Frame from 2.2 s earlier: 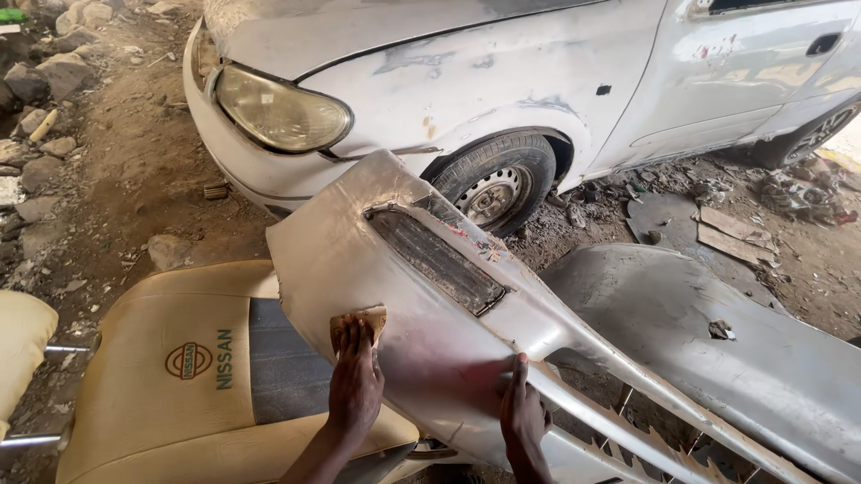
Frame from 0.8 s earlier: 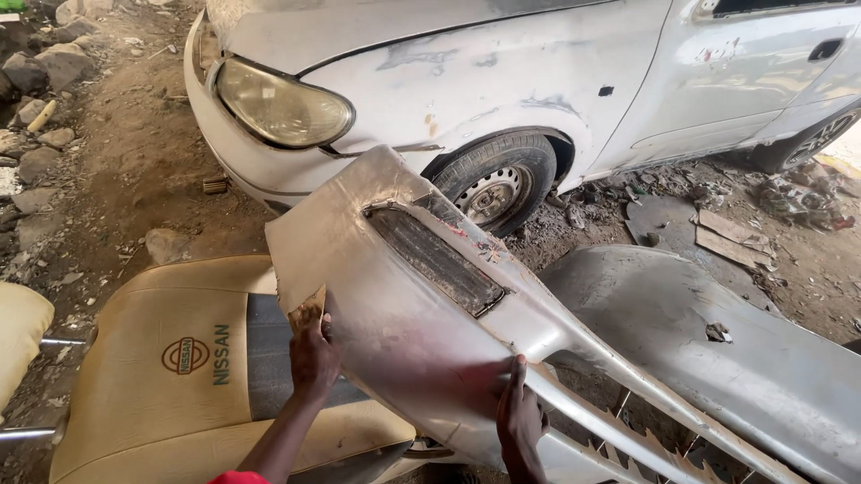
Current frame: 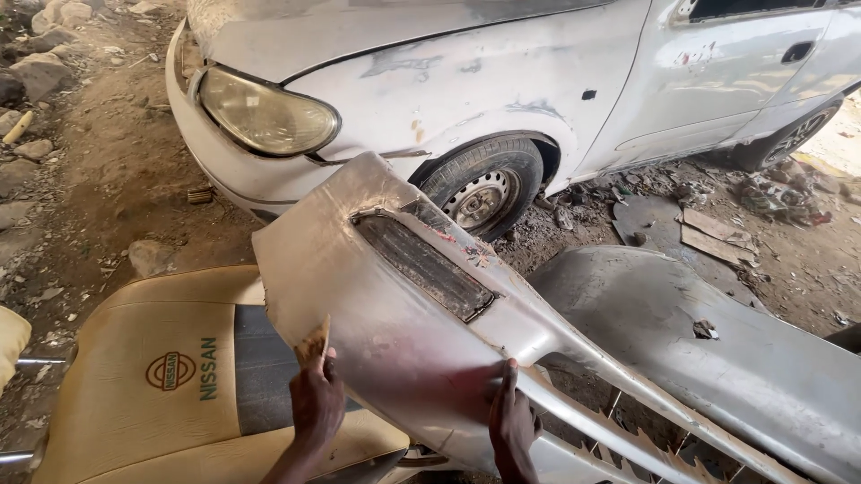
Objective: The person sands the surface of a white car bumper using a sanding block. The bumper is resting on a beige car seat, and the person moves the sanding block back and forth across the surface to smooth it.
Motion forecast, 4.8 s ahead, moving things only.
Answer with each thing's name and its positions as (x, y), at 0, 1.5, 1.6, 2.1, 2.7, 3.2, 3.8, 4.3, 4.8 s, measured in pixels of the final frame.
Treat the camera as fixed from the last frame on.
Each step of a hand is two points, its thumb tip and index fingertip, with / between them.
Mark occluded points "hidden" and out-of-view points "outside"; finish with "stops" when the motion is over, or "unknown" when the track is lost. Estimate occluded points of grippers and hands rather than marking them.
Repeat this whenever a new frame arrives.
brown sandpaper sanding block: (315, 343) (322, 357) (324, 353) (323, 359) (307, 348) (304, 346) (297, 342) (294, 344) (294, 349)
left hand: (332, 359)/(334, 359) (340, 371)/(341, 376) (340, 366)/(344, 370) (335, 366)/(345, 371) (315, 351)/(333, 365) (313, 347)/(331, 363) (304, 343)/(317, 368) (303, 348)/(308, 372) (304, 349)/(322, 375)
right hand: (516, 361)/(495, 414) (518, 359)/(502, 416) (519, 358)/(489, 392) (522, 360)/(492, 388) (523, 357)/(490, 386) (526, 360)/(488, 390) (517, 360)/(485, 406) (517, 363)/(483, 414) (517, 365)/(477, 403)

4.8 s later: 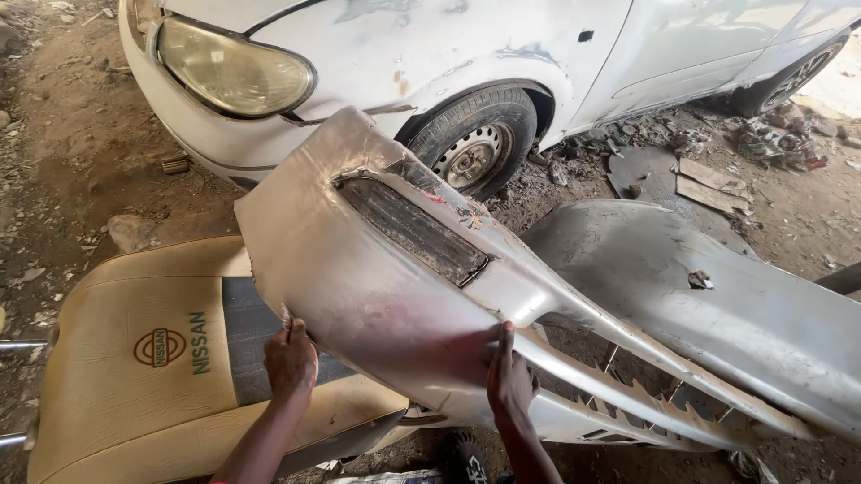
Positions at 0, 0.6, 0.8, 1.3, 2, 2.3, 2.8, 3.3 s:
left hand: (295, 321)/(316, 345) (287, 321)/(304, 315) (303, 331)/(318, 340) (294, 326)/(316, 342) (300, 334)/(317, 352) (289, 321)/(293, 312) (288, 324)/(296, 318) (294, 319)/(304, 315)
right hand: (513, 326)/(474, 364) (513, 325)/(473, 366) (511, 325)/(493, 377) (515, 326)/(478, 361) (518, 325)/(482, 362) (518, 325)/(487, 355) (520, 327)/(496, 344) (518, 353)/(527, 319)

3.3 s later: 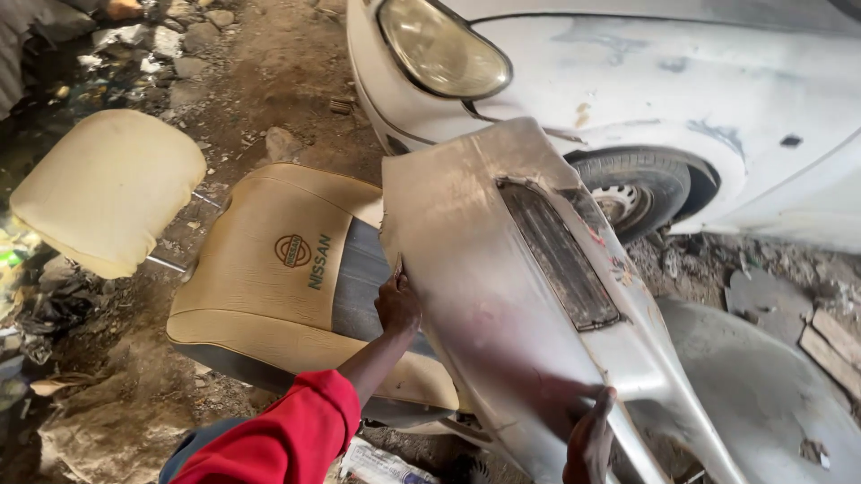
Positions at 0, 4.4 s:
brown sandpaper sanding block: (400, 269) (403, 290)
left hand: (399, 278)/(405, 279) (405, 296)/(407, 285)

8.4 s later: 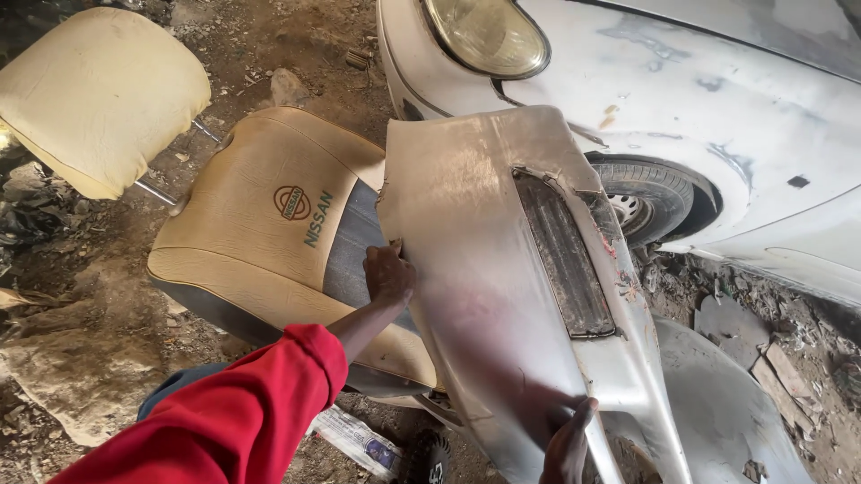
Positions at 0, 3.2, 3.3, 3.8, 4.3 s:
brown sandpaper sanding block: (397, 249) (395, 225) (391, 225) (397, 220) (397, 220)
left hand: (402, 263)/(402, 254) (389, 231)/(394, 223) (388, 232)/(393, 220) (397, 209)/(394, 213) (393, 226)/(401, 218)

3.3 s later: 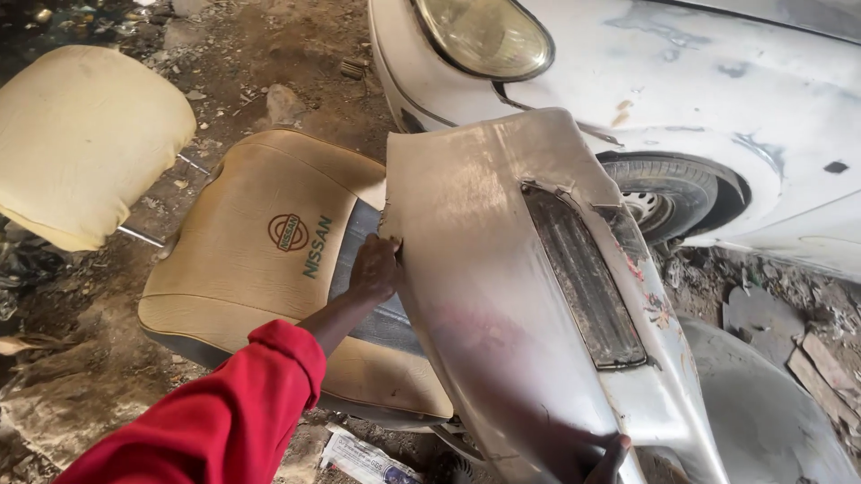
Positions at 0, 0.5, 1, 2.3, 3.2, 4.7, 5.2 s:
brown sandpaper sanding block: (397, 247) (402, 243) (403, 243) (397, 220) (384, 236) (464, 298) (490, 330)
left hand: (394, 255)/(398, 242) (401, 233)/(398, 236) (398, 250)/(407, 239) (396, 227)/(397, 220) (375, 254)/(392, 243) (461, 329)/(468, 309) (488, 338)/(495, 307)

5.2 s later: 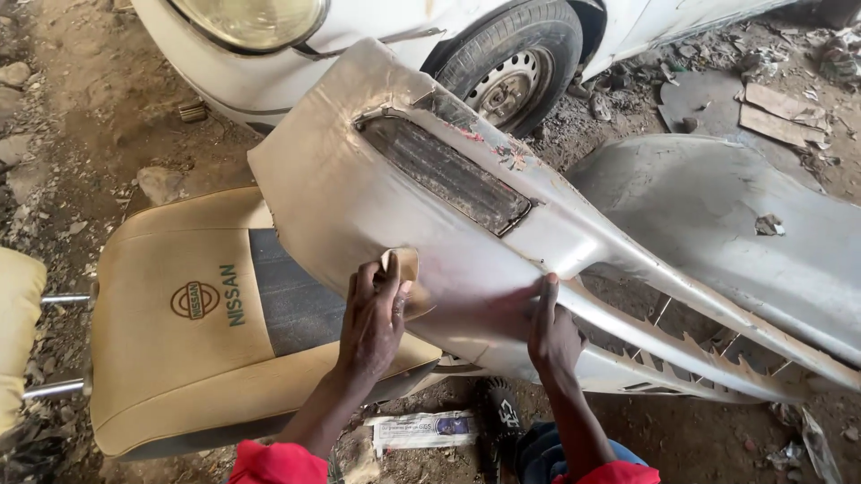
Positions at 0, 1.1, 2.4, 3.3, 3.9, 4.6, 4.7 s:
brown sandpaper sanding block: (405, 278) (390, 253) (396, 254) (396, 253) (391, 258) (400, 256) (400, 252)
left hand: (406, 286)/(397, 257) (411, 276)/(393, 259) (400, 277)/(399, 252) (408, 275)/(393, 250) (418, 280)/(391, 253) (418, 272)/(406, 250) (415, 273)/(406, 250)

